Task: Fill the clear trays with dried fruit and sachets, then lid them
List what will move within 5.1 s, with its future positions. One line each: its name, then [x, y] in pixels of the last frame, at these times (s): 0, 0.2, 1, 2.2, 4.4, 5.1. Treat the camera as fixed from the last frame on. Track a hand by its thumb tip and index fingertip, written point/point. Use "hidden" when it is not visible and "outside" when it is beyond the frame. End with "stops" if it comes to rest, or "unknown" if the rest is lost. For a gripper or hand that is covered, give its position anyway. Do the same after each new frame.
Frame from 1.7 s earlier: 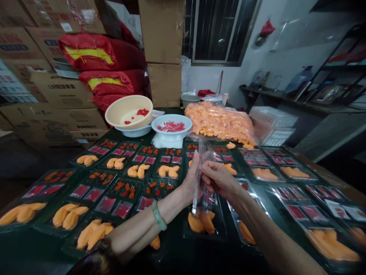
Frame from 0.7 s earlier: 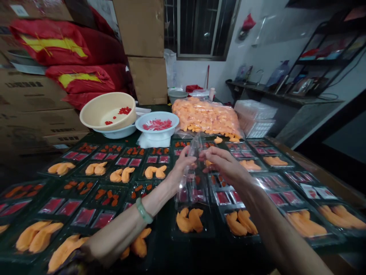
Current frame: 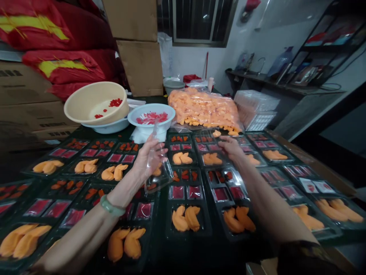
clear plastic lid: [157, 162] [154, 160] hidden [240, 203] hidden hidden
right hand: [218, 142]/[220, 137] [215, 144]/[217, 139] [200, 154]/[199, 146] [247, 194]/[241, 183] [108, 187]/[119, 174] [32, 228]/[49, 207]

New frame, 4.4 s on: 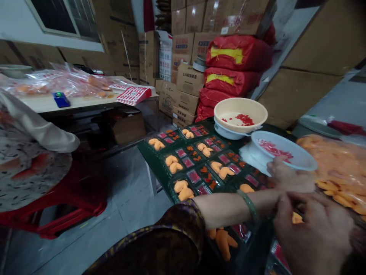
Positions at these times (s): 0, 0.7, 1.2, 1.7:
left hand: [309, 173]/[295, 158] [254, 150]/[242, 136] [175, 137]/[170, 132] [193, 147]/[191, 136]
right hand: [278, 196]/[281, 191] [228, 178]/[232, 172] unknown

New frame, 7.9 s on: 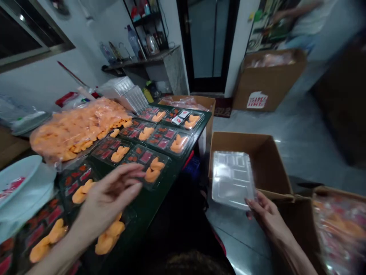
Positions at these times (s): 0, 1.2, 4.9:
stack of clear plastic lids: [232, 180] outside outside
right hand: [244, 196]/[243, 194] outside [64, 179]/[72, 175]

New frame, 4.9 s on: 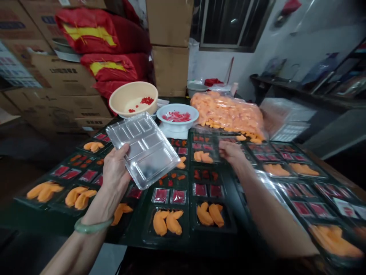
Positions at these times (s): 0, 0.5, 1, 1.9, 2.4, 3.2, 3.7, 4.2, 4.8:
stack of clear plastic lids: [143, 150] [134, 156] [165, 164] [162, 172] [153, 166] [128, 159] [139, 162] [155, 173] [150, 179]
clear plastic lid: hidden hidden hidden hidden [163, 164] [206, 202] [208, 196] [203, 204] [203, 204]
left hand: [131, 146]/[129, 142] [120, 152]/[120, 148] [143, 154]/[152, 152] [140, 159]/[157, 159] unknown
right hand: [217, 143]/[220, 145] [205, 146]/[211, 141] unknown

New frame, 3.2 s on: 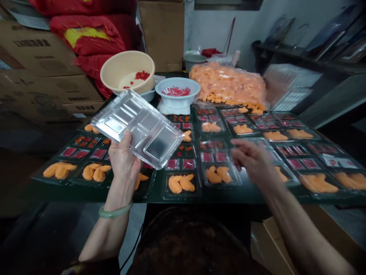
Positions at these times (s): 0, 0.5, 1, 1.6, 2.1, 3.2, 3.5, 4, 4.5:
stack of clear plastic lids: [138, 128] [148, 133] [167, 140] [164, 145] [164, 146] [125, 122] [103, 126] [86, 148] [116, 147]
clear plastic lid: [217, 162] [216, 160] [226, 156] stops
clear plastic lid: hidden hidden hidden hidden hidden [126, 112] [176, 61] [184, 170] [184, 170]
left hand: [130, 131]/[125, 128] [132, 133]/[132, 129] [130, 136]/[154, 128] [135, 141]/[163, 131] [134, 141]/[163, 131] [122, 130]/[135, 135] [84, 132]/[93, 129] [64, 152]/[70, 147] [89, 147]/[99, 142]
right hand: [235, 147]/[234, 142] [220, 158]/[223, 147] [195, 142]/[198, 135] [152, 157]/[163, 155] [153, 155]/[163, 155] [138, 149]/[133, 147] [186, 117]/[183, 118] [193, 164]/[197, 162] [174, 178]/[172, 165]

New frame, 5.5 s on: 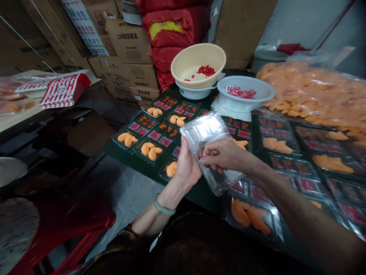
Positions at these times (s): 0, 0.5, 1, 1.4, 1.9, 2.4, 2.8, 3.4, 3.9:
stack of clear plastic lids: [214, 151] [204, 136] [205, 137] [197, 130] [178, 127] [179, 128] [181, 128] [233, 136] [235, 149]
clear plastic lid: hidden hidden [202, 131] [216, 96] [240, 136] [238, 135] [239, 134] hidden hidden
left hand: [184, 135]/[209, 134] [168, 140]/[190, 149] unknown
right hand: [202, 160]/[207, 164] [191, 163]/[189, 158] [187, 163]/[185, 149] [242, 127]/[233, 120] [257, 144]/[261, 144] [254, 138]/[257, 134] [256, 134]/[261, 131] [257, 140]/[262, 136] [255, 147]/[260, 143]

